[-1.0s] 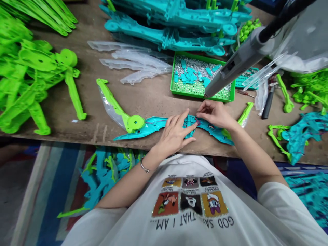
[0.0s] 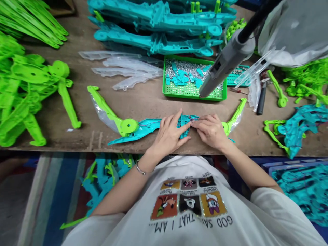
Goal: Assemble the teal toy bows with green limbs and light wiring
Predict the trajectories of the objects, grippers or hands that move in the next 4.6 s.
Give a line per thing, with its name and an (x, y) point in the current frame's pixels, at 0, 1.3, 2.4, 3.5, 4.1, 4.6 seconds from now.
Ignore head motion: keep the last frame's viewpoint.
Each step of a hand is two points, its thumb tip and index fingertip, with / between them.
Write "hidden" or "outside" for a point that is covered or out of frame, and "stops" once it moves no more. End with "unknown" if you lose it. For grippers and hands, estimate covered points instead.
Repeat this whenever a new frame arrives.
right hand: (199, 127)/(192, 125) (212, 125)/(210, 122) (212, 122)/(207, 122) (211, 123)/(206, 122) (208, 126)/(206, 123) (207, 127)/(208, 126)

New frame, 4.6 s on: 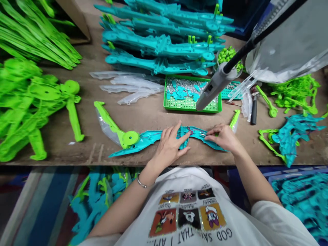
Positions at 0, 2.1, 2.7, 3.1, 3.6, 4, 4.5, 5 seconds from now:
teal bow cover shell: hidden hidden (219, 126) (223, 128) (209, 125) (194, 122) (196, 125) (198, 127)

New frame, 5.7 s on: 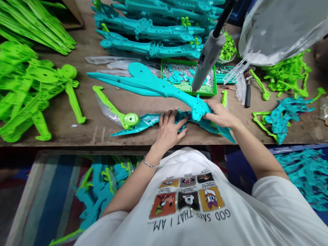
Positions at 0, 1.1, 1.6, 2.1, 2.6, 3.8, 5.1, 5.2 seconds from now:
teal bow cover shell: (198, 108) (187, 111) (182, 119) (181, 120) (179, 122) (177, 123) (180, 118) (178, 114)
left hand: (185, 128)/(187, 120) (185, 130)/(185, 122) (186, 131)/(184, 117) (182, 137)/(179, 128) (99, 139)/(100, 136) (117, 118)/(114, 110) (213, 106)/(201, 110) (226, 111)/(210, 113)
right hand: (204, 115)/(202, 109) (196, 115)/(196, 112) (191, 122)/(186, 113) (189, 123)/(184, 113) (189, 124)/(185, 113) (189, 128)/(182, 108) (178, 120)/(180, 121) (178, 120)/(180, 119)

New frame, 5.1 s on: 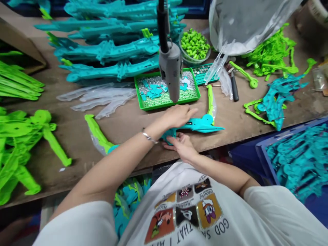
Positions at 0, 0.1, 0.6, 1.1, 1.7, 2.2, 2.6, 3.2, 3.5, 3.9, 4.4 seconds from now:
teal bow body with green limbs: (168, 137) (167, 135) (167, 130) (166, 129) (162, 127) (160, 128) (159, 132) (156, 133) stops
teal bow cover shell: (168, 133) (164, 130) (166, 126) (165, 126) (161, 124) (159, 125) (159, 129) (156, 131) stops
gray electric screwdriver: (171, 70) (171, 70) (171, 70) (171, 70) (171, 70) (171, 70) (171, 70) (171, 70) (171, 70) (171, 70) (188, 52)
left hand: (199, 112)/(189, 117) (213, 113)/(199, 117) (220, 121)/(203, 122) (219, 120)/(202, 119) (215, 118)/(199, 120) (209, 113)/(200, 116) (194, 130)/(197, 136) (196, 131)/(195, 129) (196, 130)/(195, 130) (194, 128)/(193, 129) (194, 129)/(192, 128)
right hand: (165, 137)/(170, 135) (165, 137)/(169, 134) (184, 135)/(182, 132) (208, 124)/(206, 126) (212, 127)/(209, 128) (209, 128)/(208, 134) (208, 131)/(206, 137) (200, 125)/(202, 123) (200, 125)/(203, 121) (198, 105)/(209, 88) (173, 72)/(176, 63)

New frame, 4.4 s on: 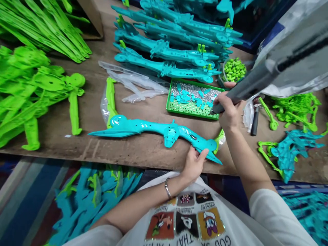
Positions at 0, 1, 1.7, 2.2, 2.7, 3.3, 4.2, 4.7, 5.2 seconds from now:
teal bow body with green limbs: (171, 135) (172, 135) (173, 135) (172, 134) (172, 134) (172, 134) (173, 134) (177, 136) (166, 142)
teal bow cover shell: (171, 133) (172, 133) (173, 134) (172, 132) (172, 132) (172, 132) (173, 132) (176, 134) (166, 139)
gray electric screwdriver: (246, 87) (273, 109) (266, 160) (276, 132) (247, 97) (255, 95) (251, 133) (235, 111) (226, 98)
left hand: (209, 149)/(204, 145) (211, 148)/(204, 144) (212, 147)/(203, 145) (210, 148)/(203, 145) (208, 148)/(203, 145) (209, 147)/(203, 145) (210, 147)/(203, 144) (208, 151)/(206, 152) (98, 127)/(92, 127)
right hand: (218, 94)/(223, 87) (234, 110)/(235, 104) (228, 157)/(233, 151) (231, 143)/(229, 131) (223, 97)/(226, 94) (227, 95)/(230, 92) (215, 143)/(217, 138) (207, 121)/(211, 108) (192, 130)/(203, 120)

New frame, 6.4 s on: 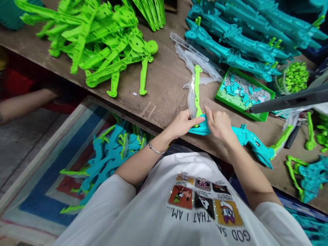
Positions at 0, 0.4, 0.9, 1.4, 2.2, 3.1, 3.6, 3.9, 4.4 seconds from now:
teal bow body with green limbs: (241, 137) (243, 136) (242, 133) (245, 132) (243, 129) (234, 128) (233, 132) (234, 133) (238, 130)
teal bow cover shell: (242, 135) (244, 134) (242, 132) (244, 134) (241, 131) (235, 128) (236, 132) (236, 133) (238, 130)
gray electric screwdriver: (292, 100) (292, 100) (292, 100) (292, 100) (281, 89) (289, 107) (285, 97) (283, 91) (280, 84)
left hand: (205, 119)/(201, 119) (203, 122)/(197, 128) (201, 122)/(196, 128) (198, 126)/(195, 128) (195, 124)/(195, 125) (198, 121)/(198, 126) (198, 121)/(197, 129) (196, 121)/(196, 130) (198, 121)/(196, 126)

